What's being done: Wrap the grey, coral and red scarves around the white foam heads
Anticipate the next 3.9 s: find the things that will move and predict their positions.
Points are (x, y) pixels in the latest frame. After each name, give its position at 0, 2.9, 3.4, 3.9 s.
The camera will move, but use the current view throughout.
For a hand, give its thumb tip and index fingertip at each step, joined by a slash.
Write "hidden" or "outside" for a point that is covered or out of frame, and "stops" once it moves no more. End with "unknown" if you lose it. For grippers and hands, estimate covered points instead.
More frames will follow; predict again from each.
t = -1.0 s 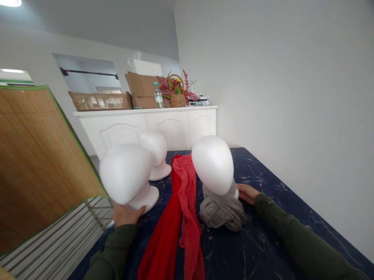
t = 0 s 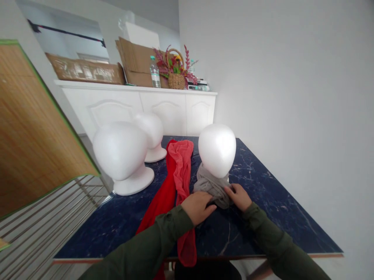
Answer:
grey scarf: (213, 189) hidden (266, 215) (182, 206)
left hand: (216, 207)/(216, 201) (220, 261)/(225, 218) (207, 200)/(213, 191) (181, 152)/(179, 144)

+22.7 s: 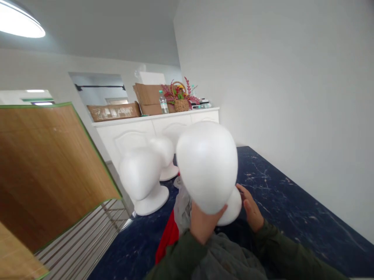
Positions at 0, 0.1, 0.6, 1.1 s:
white foam head: (209, 171) (232, 168) (240, 176) (237, 176)
grey scarf: (202, 245) (202, 245) (202, 245) (197, 225)
right hand: (244, 199)/(238, 187) (249, 193)/(243, 184) (250, 195)/(244, 190) (246, 212)/(246, 209)

